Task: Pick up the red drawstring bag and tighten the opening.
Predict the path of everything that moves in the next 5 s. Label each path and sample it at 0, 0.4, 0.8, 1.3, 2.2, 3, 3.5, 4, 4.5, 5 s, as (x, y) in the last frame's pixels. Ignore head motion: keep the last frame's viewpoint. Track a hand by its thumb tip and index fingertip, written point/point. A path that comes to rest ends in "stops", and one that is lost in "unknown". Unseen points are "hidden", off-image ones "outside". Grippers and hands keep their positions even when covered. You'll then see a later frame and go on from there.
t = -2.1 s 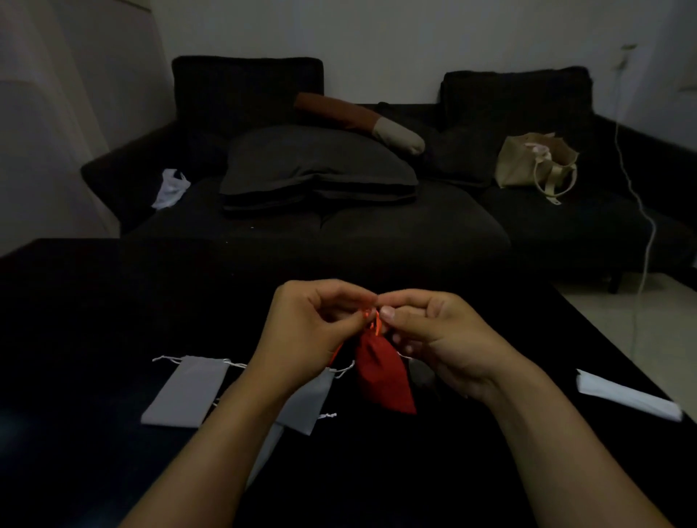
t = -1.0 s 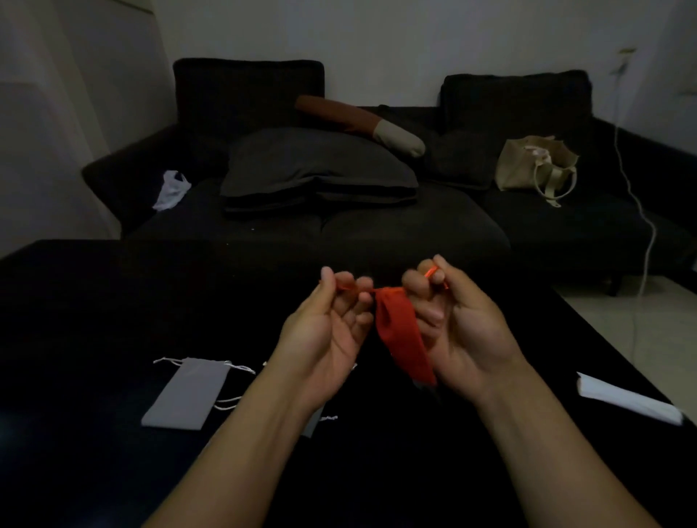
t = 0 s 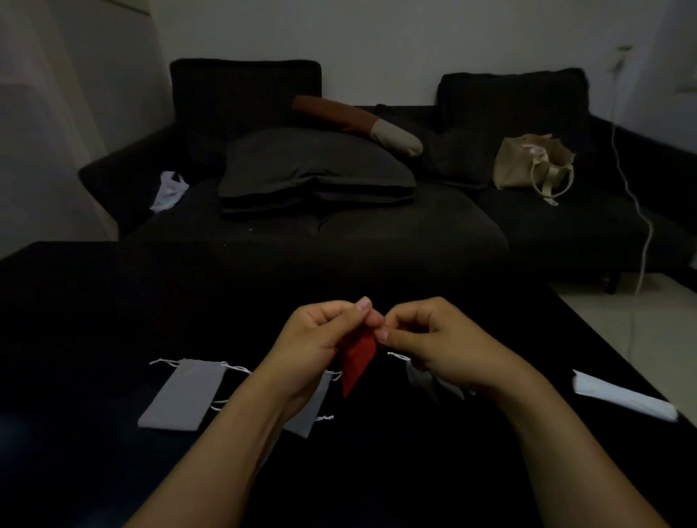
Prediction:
red drawstring bag: (357, 355) (363, 356) (383, 388) (365, 396) (358, 394) (376, 353) (382, 355) (394, 359) (385, 362) (377, 374)
left hand: (368, 300)/(383, 318) (365, 314)/(377, 311) (370, 331)/(383, 336) (370, 337)/(377, 340) (371, 337)/(381, 332) (368, 307)/(376, 301) (372, 303)/(374, 296) (371, 307)/(373, 293) (376, 313)/(375, 297) (372, 326)/(382, 316)
right hand: (375, 334)/(380, 350) (377, 328)/(377, 331) (372, 337)/(361, 322) (369, 339)/(372, 338) (364, 341)/(362, 331) (379, 313)/(376, 312) (374, 311)/(373, 312) (381, 304)/(361, 313) (378, 309)/(369, 320) (374, 319)/(368, 328)

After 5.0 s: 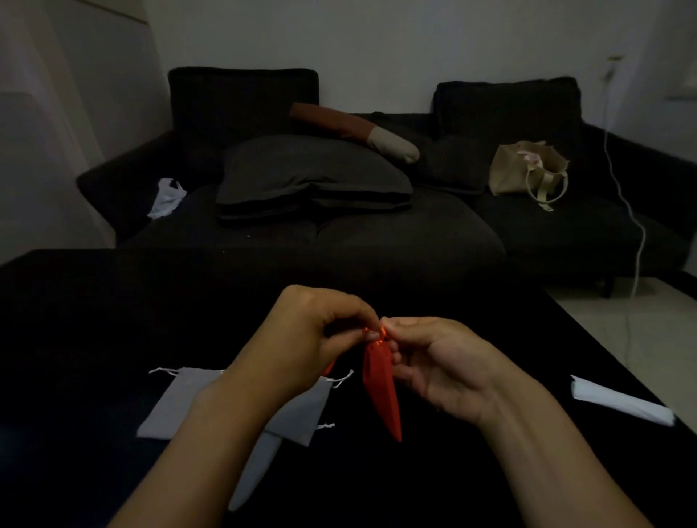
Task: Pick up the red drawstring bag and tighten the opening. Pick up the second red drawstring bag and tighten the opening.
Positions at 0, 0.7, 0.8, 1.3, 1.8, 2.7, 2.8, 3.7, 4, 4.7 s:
red drawstring bag: (380, 383) (382, 364) (380, 366) (378, 375) (401, 404) (414, 405) stops
red drawstring bag: (328, 368) hidden hidden hidden (316, 352) (375, 328) (372, 327) (352, 326) (363, 363) (386, 368)
left hand: (374, 334)/(384, 324) (357, 320)/(359, 328) (357, 320)/(358, 328) (353, 328)/(355, 330) (323, 381)/(310, 354) (333, 292)/(350, 311) (334, 284)/(356, 304) (288, 264)/(305, 282) (309, 268)/(330, 290) (367, 286)/(384, 302)
right hand: (375, 327)/(370, 336) (385, 313)/(381, 325) (387, 315)/(383, 327) (364, 345)/(361, 328) (405, 375)/(402, 361) (410, 283)/(381, 297) (410, 284)/(379, 298) (427, 267)/(404, 295) (397, 268)/(388, 306) (380, 285)/(368, 285)

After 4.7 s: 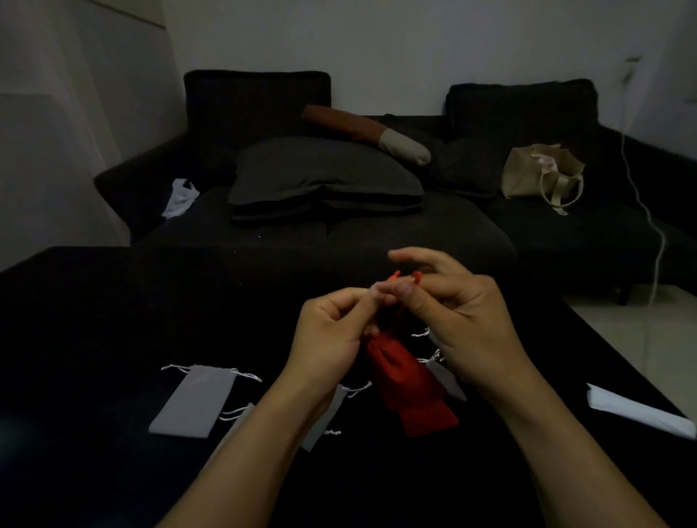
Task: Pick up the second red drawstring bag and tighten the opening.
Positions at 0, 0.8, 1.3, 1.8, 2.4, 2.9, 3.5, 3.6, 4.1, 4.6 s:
red drawstring bag: (399, 370) (419, 361) (399, 371) (387, 374) (387, 384) (406, 365) (399, 326) (397, 343) (383, 300) (392, 371)
left hand: (380, 288)/(397, 304) (384, 309)/(405, 326) (393, 341)/(394, 316) (394, 360)/(398, 340) (376, 346)/(389, 336) (393, 315)/(393, 299) (343, 270)/(361, 280) (345, 268)/(356, 283) (366, 305)/(370, 304) (378, 334)/(384, 330)
right hand: (394, 286)/(382, 287) (409, 305)/(396, 286) (383, 354)/(382, 347) (397, 375)/(397, 365) (392, 366)/(398, 362) (399, 318)/(388, 328) (447, 276)/(458, 294) (439, 275)/(445, 291) (429, 273)/(444, 294) (397, 318)/(394, 314)

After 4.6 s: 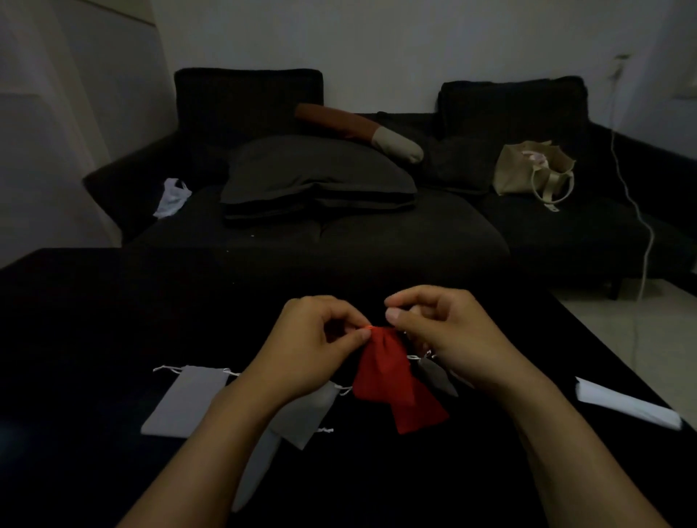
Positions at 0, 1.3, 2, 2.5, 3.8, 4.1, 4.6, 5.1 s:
red drawstring bag: (382, 368) (355, 372) (363, 389) (364, 389) (352, 374) (350, 369) (348, 364) (359, 384)
left hand: (368, 332)/(375, 328) (366, 318)/(383, 324) (390, 349)/(392, 334) (393, 320)/(383, 347) (375, 326)/(387, 322) (370, 315)/(387, 313) (366, 315)/(362, 293) (387, 338)/(385, 306)
right hand: (388, 315)/(384, 311) (385, 324)/(375, 309) (384, 331)/(382, 325) (388, 341)/(389, 338) (388, 325)/(390, 323) (384, 317)/(388, 316) (395, 327)/(392, 325) (389, 328)/(383, 325)

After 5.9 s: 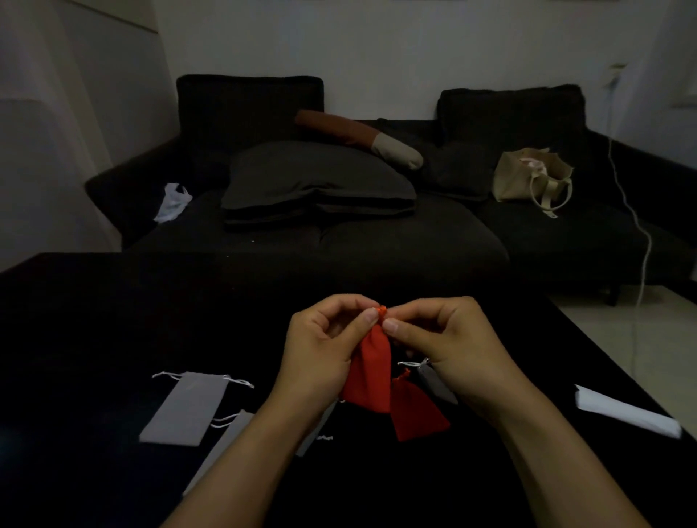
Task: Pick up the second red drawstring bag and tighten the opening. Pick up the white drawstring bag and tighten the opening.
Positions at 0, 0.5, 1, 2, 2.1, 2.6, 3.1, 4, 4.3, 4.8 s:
red drawstring bag: (370, 370) (380, 383) (386, 387) (386, 353) (385, 353) (361, 371) (376, 420) (384, 419) stops
grayish-white drawstring bag: (316, 428) (316, 428) (316, 428) (316, 428) (316, 428) (316, 428) (297, 420) (364, 373) (354, 360) (339, 366)
left hand: (375, 313)/(382, 305) (377, 320)/(385, 314) (385, 328)/(387, 310) (370, 308)/(378, 315) (368, 307)/(377, 314) (353, 321)/(361, 323) (308, 424)/(290, 402) (325, 269)/(374, 311) (313, 283)/(347, 301) (297, 277)/(344, 300)
right hand: (381, 324)/(374, 322) (387, 323)/(373, 336) (384, 317)/(385, 329) (404, 307)/(417, 325) (405, 307)/(416, 325) (363, 343)/(361, 335) (376, 384)/(378, 354) (393, 354)/(406, 366) (396, 336)/(388, 339) (390, 314)/(382, 294)

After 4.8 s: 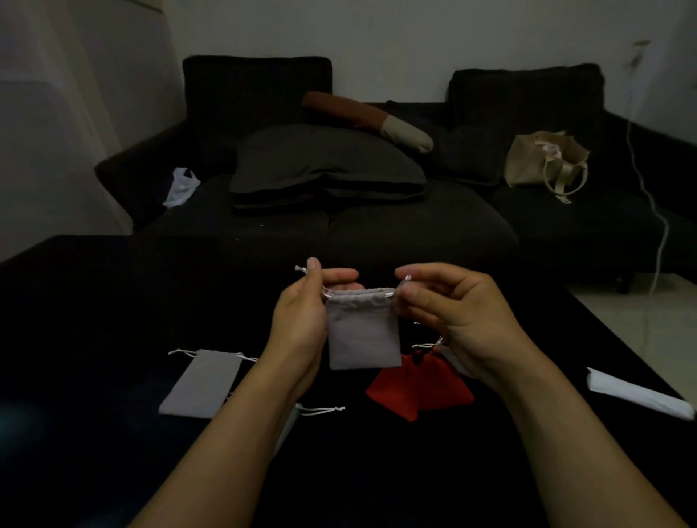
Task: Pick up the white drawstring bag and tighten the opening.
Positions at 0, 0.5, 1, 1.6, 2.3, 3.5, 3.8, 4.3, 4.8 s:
grayish-white drawstring bag: (364, 330) (367, 326) (372, 326) (384, 313) (377, 360) (381, 371) (366, 382) (375, 366) (373, 348)
left hand: (311, 255)/(357, 279) (306, 257)/(353, 275) (311, 254)/(349, 271) (278, 257)/(302, 286) (335, 263)/(357, 268) (374, 290)/(387, 292) (383, 305)/(396, 288) (369, 291)/(378, 280) (365, 273)/(375, 273)
right hand: (404, 291)/(397, 271) (396, 321)/(387, 274) (412, 285)/(399, 280) (445, 254)/(441, 246) (415, 270)/(407, 261) (386, 297)/(382, 284) (377, 330)/(370, 329) (388, 272)/(374, 319) (385, 278)/(378, 295)

